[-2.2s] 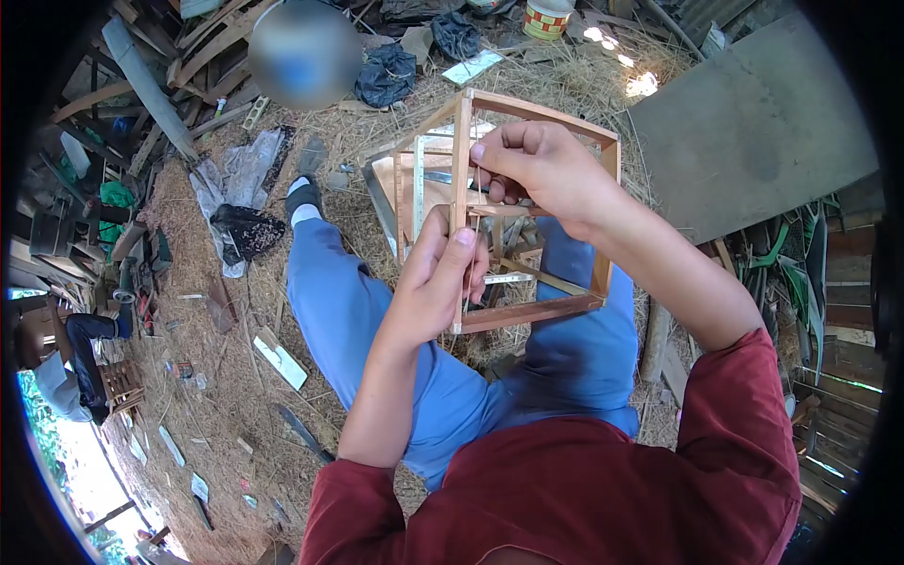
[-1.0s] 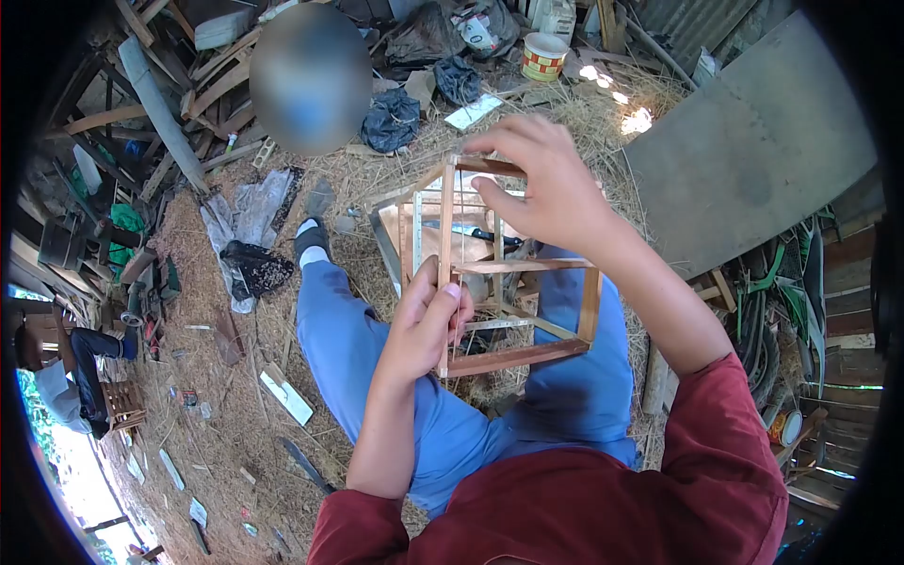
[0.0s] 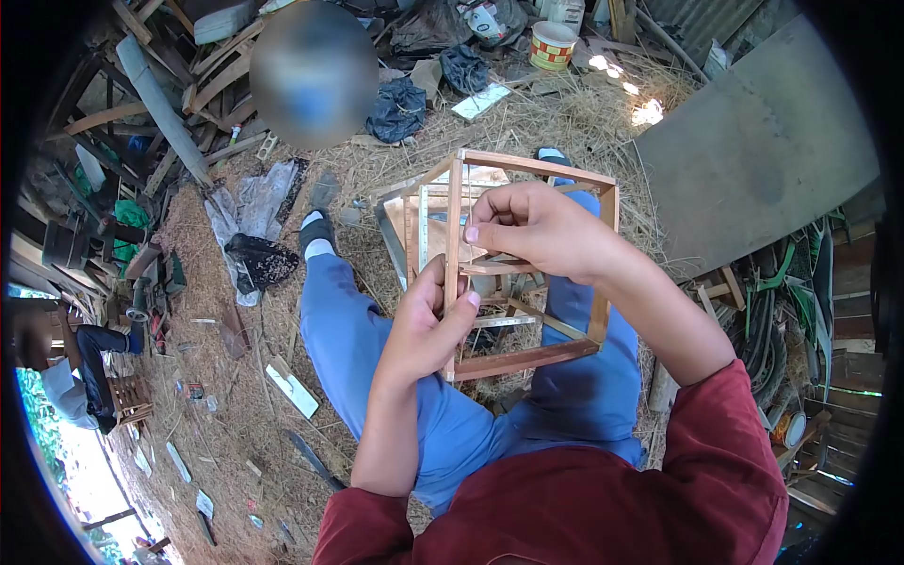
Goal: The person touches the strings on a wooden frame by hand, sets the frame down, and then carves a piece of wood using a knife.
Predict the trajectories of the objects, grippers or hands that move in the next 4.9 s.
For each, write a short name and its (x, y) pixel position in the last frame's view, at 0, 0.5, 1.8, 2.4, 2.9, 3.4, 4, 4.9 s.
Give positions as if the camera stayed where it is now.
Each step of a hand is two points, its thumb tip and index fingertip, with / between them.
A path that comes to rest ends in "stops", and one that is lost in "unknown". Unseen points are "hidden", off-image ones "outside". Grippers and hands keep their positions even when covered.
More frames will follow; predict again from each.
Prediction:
wooden cage frame: (511, 266) (507, 267) (505, 272) (496, 265) (493, 257) (495, 257) (497, 259) (506, 263)
left hand: (475, 295)/(470, 283) (473, 292)/(469, 277) (451, 319)/(451, 274) (431, 329)/(444, 283) (428, 320)/(445, 279) (430, 319)/(445, 282) (431, 318)/(447, 284) (433, 320)/(453, 292)
right hand: (469, 234)/(474, 245) (468, 225)/(469, 227) (464, 259)/(481, 270) (476, 349)/(477, 339) (464, 350)/(470, 342) (463, 344)/(469, 338) (465, 349)/(471, 342) (469, 357)/(475, 352)

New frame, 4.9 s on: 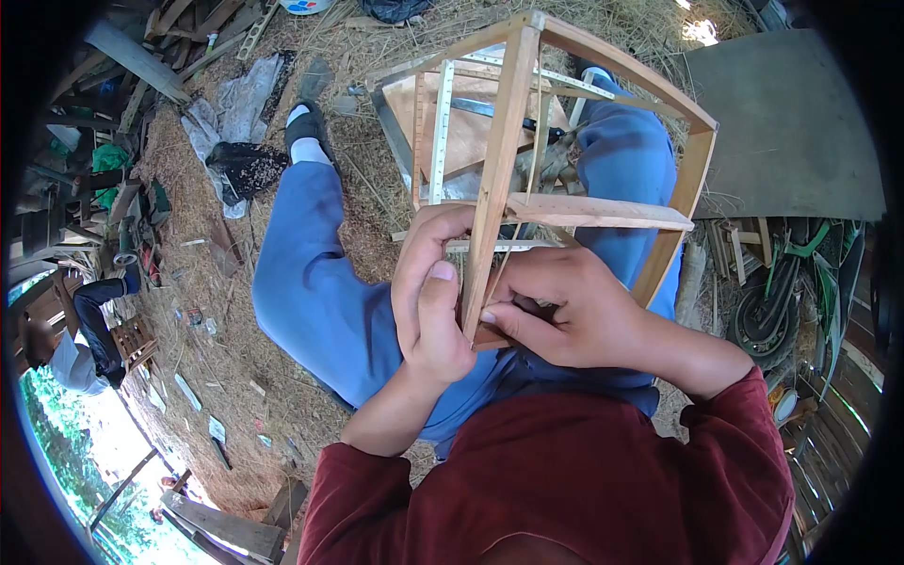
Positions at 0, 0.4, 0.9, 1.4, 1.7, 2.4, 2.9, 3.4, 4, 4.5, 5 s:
left hand: (447, 268)/(476, 219) (451, 263)/(480, 214) (500, 274)/(485, 202) (503, 263)/(492, 199) (501, 264)/(491, 200) (460, 243)/(490, 215) (490, 250)/(490, 209) (498, 259)/(490, 210) (496, 262)/(484, 209) (492, 268)/(487, 220) (500, 276)/(493, 220)
right hand: (495, 319)/(504, 309) (498, 311)/(506, 300) (616, 205)/(595, 195) (536, 98)/(533, 108) (540, 126)/(538, 121) (531, 146)/(547, 167) (534, 138)/(549, 152) (545, 107)/(531, 97) (560, 149)/(567, 134) (506, 125)/(518, 138) (510, 134)/(523, 146)

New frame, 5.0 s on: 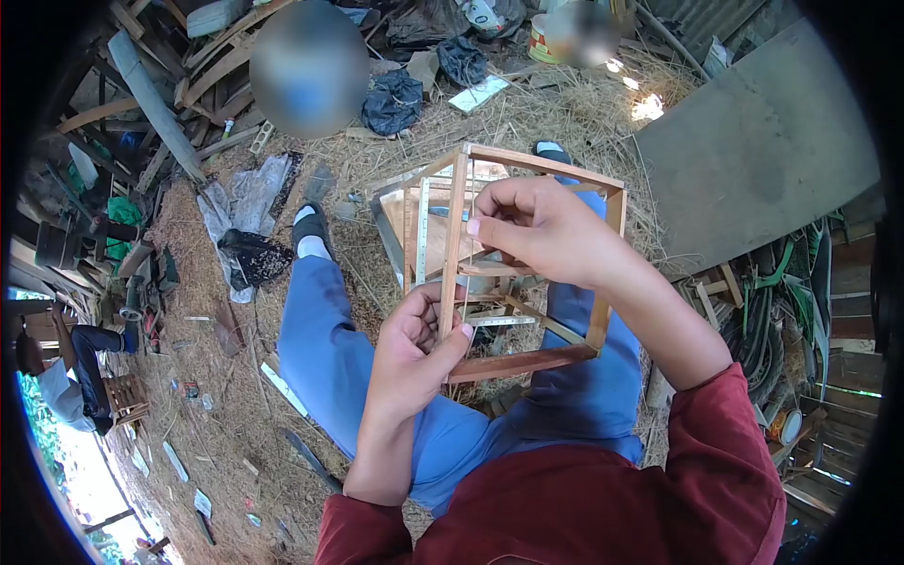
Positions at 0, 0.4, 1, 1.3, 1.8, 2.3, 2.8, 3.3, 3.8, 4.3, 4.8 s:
wooden cage frame: (511, 263) (510, 266) (515, 265) (498, 275) (471, 303) (485, 338) (517, 360) (530, 385) (544, 399) (553, 410) (552, 402)
left hand: (471, 326)/(465, 290) (466, 326)/(464, 286) (451, 298)/(446, 268) (415, 331)/(406, 280) (347, 412)/(348, 329) (376, 427)/(376, 356) (413, 456)/(412, 385) (367, 378)/(370, 321) (380, 397)/(375, 331) (276, 354)/(359, 314) (353, 328)/(377, 312)
right hand: (470, 229)/(480, 237) (531, 237)/(542, 217) (544, 273)/(557, 255) (526, 265)/(546, 243) (511, 290)/(543, 251) (531, 329)/(566, 301) (554, 347)/(580, 326) (561, 380)/(587, 358) (569, 399)/(600, 377) (576, 414)/(603, 391) (574, 410)/(602, 392)

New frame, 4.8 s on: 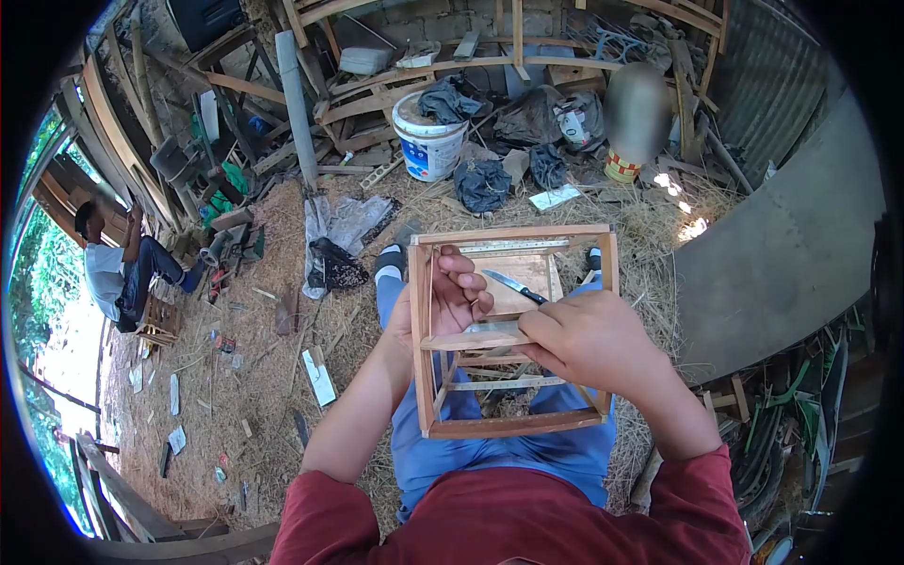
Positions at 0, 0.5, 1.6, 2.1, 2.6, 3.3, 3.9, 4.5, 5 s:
wooden cage frame: (514, 332) (511, 333) (502, 325) (505, 346) (505, 345) (505, 345) (508, 348) (500, 367) (492, 360)
left hand: (429, 256)/(443, 253) (421, 260)/(433, 255) (398, 295)/(431, 294) (435, 337)/(436, 316) (432, 338)/(434, 317) (436, 307)/(444, 304) (433, 298)/(417, 273) (429, 345)/(399, 295) (377, 386)/(385, 349)
right hand: (528, 349)/(545, 335) (522, 350)/(544, 337) (522, 347)/(537, 332) (524, 365)/(539, 349) (523, 365)/(532, 346) (524, 366)/(529, 345) (520, 367)/(537, 353) (513, 421)/(516, 385) (508, 424)/(508, 401)

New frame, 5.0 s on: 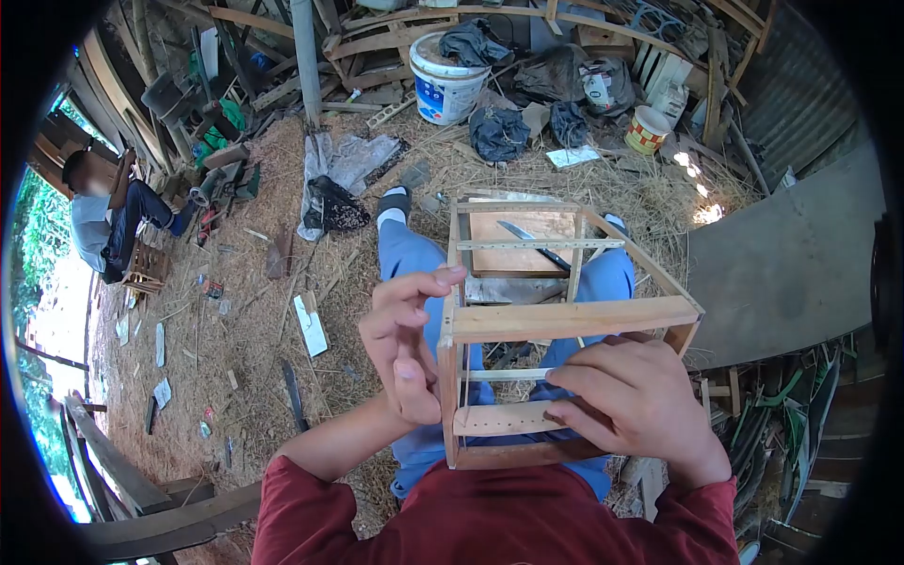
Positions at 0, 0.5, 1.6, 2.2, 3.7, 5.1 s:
wooden cage frame: (557, 333) (589, 339) (574, 333) (577, 315) (572, 304) (581, 281)
left hand: (409, 361)/(419, 311) (470, 258)/(497, 238) (475, 224)/(509, 208) (485, 198)/(506, 187) (499, 360)/(464, 247) (492, 290)/(512, 264)
right hand: (561, 410)/(566, 383) (553, 309)/(551, 316) (546, 322)/(553, 325) (553, 361)/(549, 325) (640, 323)/(636, 323) (654, 290)/(650, 287)

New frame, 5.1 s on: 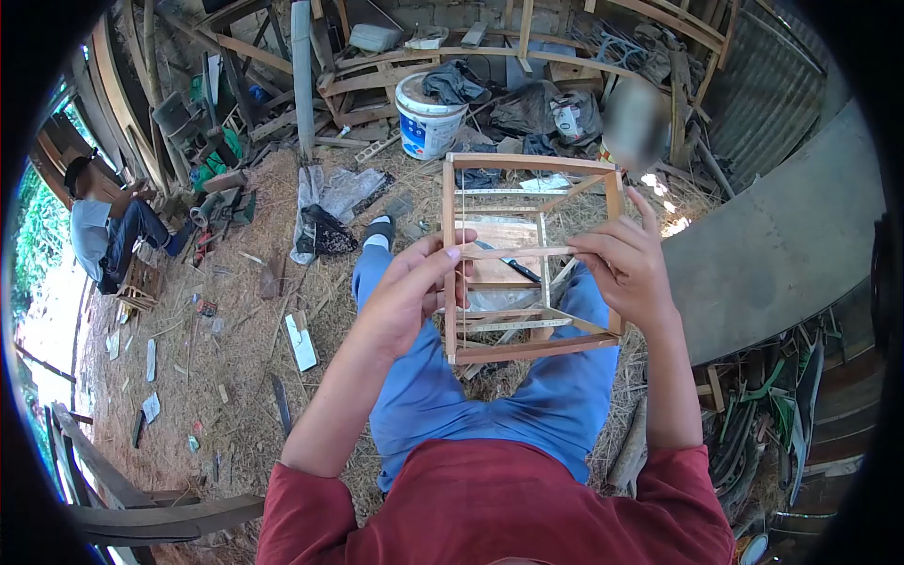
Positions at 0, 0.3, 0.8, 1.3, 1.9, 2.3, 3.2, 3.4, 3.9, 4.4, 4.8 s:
wooden cage frame: (531, 260) (531, 255) (520, 220) (403, 158) (367, 212) (367, 225) (371, 233) stops
black-handled knife: (514, 266) (514, 266) (514, 266) (514, 266) (514, 266) (514, 266) (514, 266) (514, 266) (505, 259) (501, 253) (492, 240)
left hand: (453, 249)/(470, 239) (457, 236)/(477, 236) (447, 195)/(458, 199) (340, 174)/(343, 164) (323, 205)/(320, 194) (325, 227)/(321, 207) (332, 233)/(327, 222) (337, 233)/(331, 234) (448, 286)/(443, 286) (438, 287)/(431, 287) (416, 241)/(405, 243)
right hand: (586, 253)/(579, 247) (585, 253)/(578, 246) (623, 233)/(627, 194) (468, 124)/(470, 93) (394, 181)/(400, 173) (392, 209)/(402, 195) (442, 216)/(443, 207) (495, 232)/(496, 227) (523, 273)/(523, 262) (514, 265)/(514, 256) (491, 256)/(489, 246)

